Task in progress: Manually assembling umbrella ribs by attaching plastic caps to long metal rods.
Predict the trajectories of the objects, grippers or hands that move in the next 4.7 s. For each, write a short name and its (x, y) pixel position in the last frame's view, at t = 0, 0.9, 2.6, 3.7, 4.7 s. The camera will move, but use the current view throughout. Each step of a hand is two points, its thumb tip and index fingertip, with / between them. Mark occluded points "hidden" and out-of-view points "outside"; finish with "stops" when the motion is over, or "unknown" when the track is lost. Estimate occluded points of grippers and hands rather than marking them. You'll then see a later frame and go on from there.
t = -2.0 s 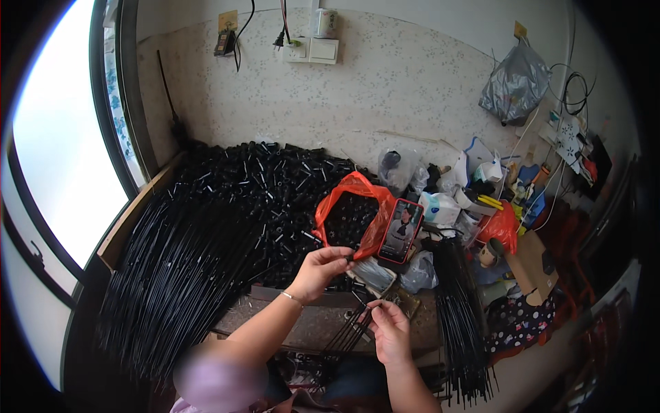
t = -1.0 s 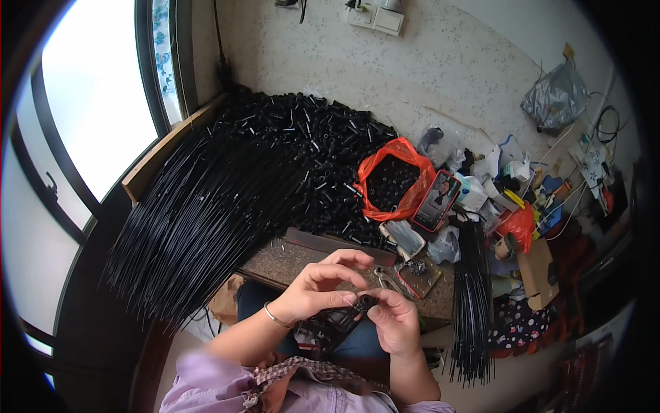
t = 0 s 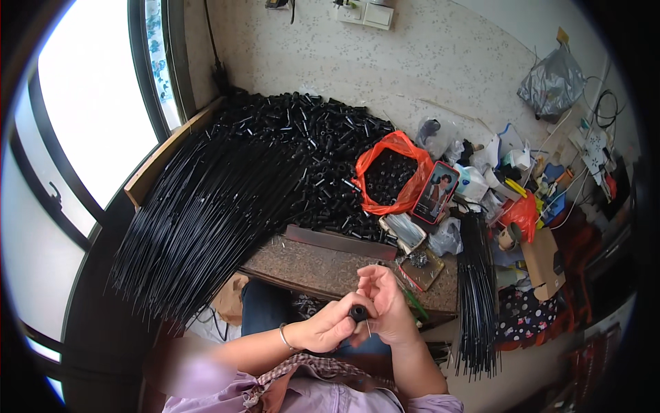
green-handled pincers: (408, 293) (408, 293) (353, 333) (366, 323) (395, 259)
bundle of black umbrella ribs with plastic hub: (357, 315) (323, 303) (318, 277) (326, 275) (333, 274)
small black plastic cap: (358, 312) (321, 301) (316, 274) (325, 272) (332, 272)
left hand: (351, 319)/(372, 311) (322, 308)/(335, 308) (341, 281)/(349, 266) (362, 298)/(348, 272) (368, 287)/(359, 264)
right hand: (353, 326)/(367, 269) (374, 316)/(378, 305) (358, 359)/(349, 355) (366, 349)/(354, 323) (411, 267)/(413, 259)

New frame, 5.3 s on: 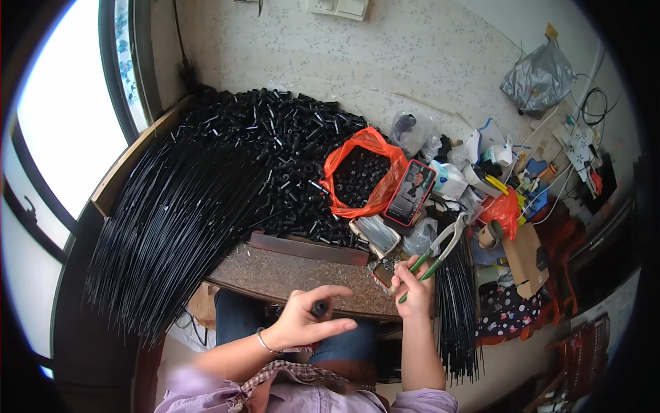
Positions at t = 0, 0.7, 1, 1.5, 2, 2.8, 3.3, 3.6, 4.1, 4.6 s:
green-handled pincers: (435, 254) (426, 304) (425, 299) (405, 274) (340, 341) (334, 332) (349, 287) (351, 285) (359, 293) (359, 293)
bundle of black umbrella ribs with plastic hub: (320, 310) (335, 324) (331, 322) (325, 329) (301, 302) (285, 298) (277, 302) (253, 297) (428, 221) (458, 271)
small black plastic cap: (319, 308) (335, 322) (331, 320) (325, 328) (299, 299) (283, 296) (275, 300) (252, 295) (374, 95) hidden
left hand: (351, 325)/(349, 291) (371, 347)/(360, 286) (369, 346)/(356, 283) (353, 346)/(359, 297) (335, 322)/(324, 298) (324, 311)/(313, 291) (311, 305)/(314, 283) (280, 303)/(286, 274) (249, 315)/(230, 198) (267, 332)/(268, 301)
right hand: (397, 270)/(406, 263) (352, 331)/(374, 314) (349, 329)/(372, 311) (344, 325)/(360, 308) (351, 365)/(334, 342) (335, 352)/(335, 326) (357, 306)/(370, 296) (355, 305)/(371, 290) (439, 299)/(455, 279) (458, 294)/(465, 285)

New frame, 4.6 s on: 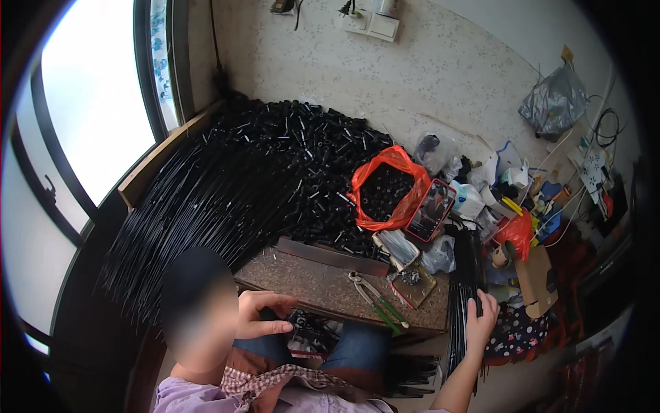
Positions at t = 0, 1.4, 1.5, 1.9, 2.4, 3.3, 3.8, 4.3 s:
green-handled pincers: (376, 301) (376, 301) (376, 301) (363, 288) (362, 287) (388, 301) stops
bunch of thin black umbrella ribs: hidden hidden hidden hidden (203, 167) (346, 194) (324, 220) (250, 193)
left hand: (289, 329)/(292, 301) (198, 214)/(197, 213) (197, 217)/(196, 215) (196, 217)/(192, 213) (209, 177)/(196, 188) (356, 216)/(360, 208) (335, 243)/(346, 236) (236, 161)/(245, 154)
right hand: (469, 306)/(475, 297) outside outside (359, 305)/(358, 298) (356, 306)/(353, 298) (344, 296)/(349, 278) (324, 305)/(325, 297) (412, 298)/(398, 306)

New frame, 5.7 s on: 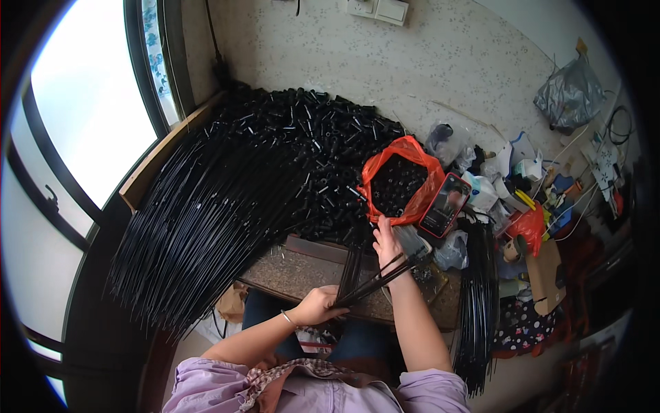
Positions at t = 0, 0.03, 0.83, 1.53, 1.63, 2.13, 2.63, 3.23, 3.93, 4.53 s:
bunch of thin black umbrella ribs: (349, 294) (345, 294) (338, 296) (338, 281) (337, 278) (344, 271) (345, 267) (335, 275) (334, 273) (333, 297)
short thin metal wire: hidden hidden hidden hidden hidden hidden (391, 241) (380, 300) (384, 258) (385, 234)
left hand: (345, 315)/(346, 308) (345, 315)/(346, 305) (334, 328)/(348, 319) (340, 319)/(352, 310) (342, 320)/(348, 311) (353, 323)/(365, 316) (360, 303)/(369, 296) (367, 307)/(375, 295) (369, 322)/(377, 308) (322, 332)/(341, 297)
right hand: (395, 221)/(369, 221) (400, 224)/(366, 225) (373, 246)/(374, 236) (341, 313)/(337, 298) (347, 312)/(343, 292) (396, 237)/(398, 234) (399, 247)/(398, 244) (391, 307)/(385, 296) (375, 308)/(372, 294) (387, 242)/(388, 241)

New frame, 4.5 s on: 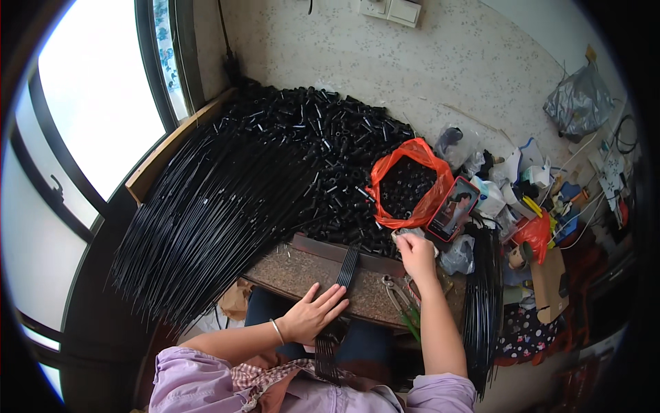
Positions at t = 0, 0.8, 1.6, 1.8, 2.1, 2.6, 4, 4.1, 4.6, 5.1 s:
short thin metal wire: (394, 236) (367, 254) (358, 252) (364, 251) (366, 252) (365, 251) (362, 254) (361, 255) (356, 253) hidden
right hand: (396, 244)/(396, 244) (380, 260)/(377, 257) (371, 258)/(368, 254) (377, 254)/(376, 250) (384, 261)/(379, 256) (379, 256)/(375, 252) (377, 259)/(372, 256) (376, 259)/(371, 256) (368, 254)/(371, 250) (360, 283)/(360, 247)

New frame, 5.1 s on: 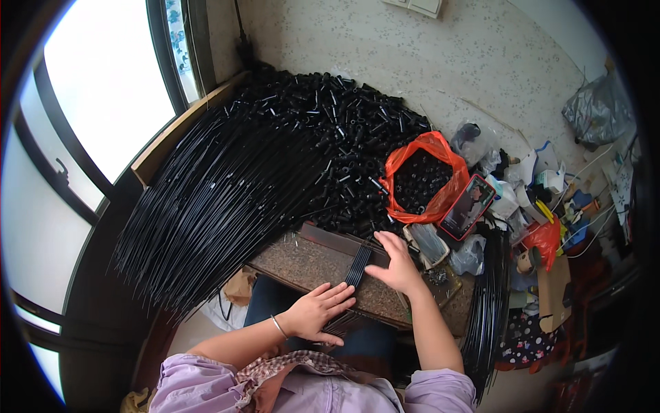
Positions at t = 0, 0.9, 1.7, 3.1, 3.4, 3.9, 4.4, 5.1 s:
bunch of thin black umbrella ribs: (348, 289) (412, 296) (387, 292) (350, 341) (348, 340) (335, 349) stops
black plastic runner sleeves: hidden hidden hidden (356, 178) (330, 270) (328, 269) (331, 298) (329, 296)
left hand: (339, 342)/(353, 297) (370, 314)/(368, 311) (392, 292)/(395, 266) (358, 184)/(352, 178) (336, 270)/(332, 259) (350, 274)/(348, 273) (336, 308)/(344, 299) (338, 307)/(343, 296)
right hand: (371, 278)/(374, 241) (429, 385)/(423, 340) (377, 296)/(366, 288) (373, 303)/(368, 300) (371, 305)/(368, 302) (355, 314)/(353, 311) (352, 317)/(360, 309) (355, 311)/(362, 305)

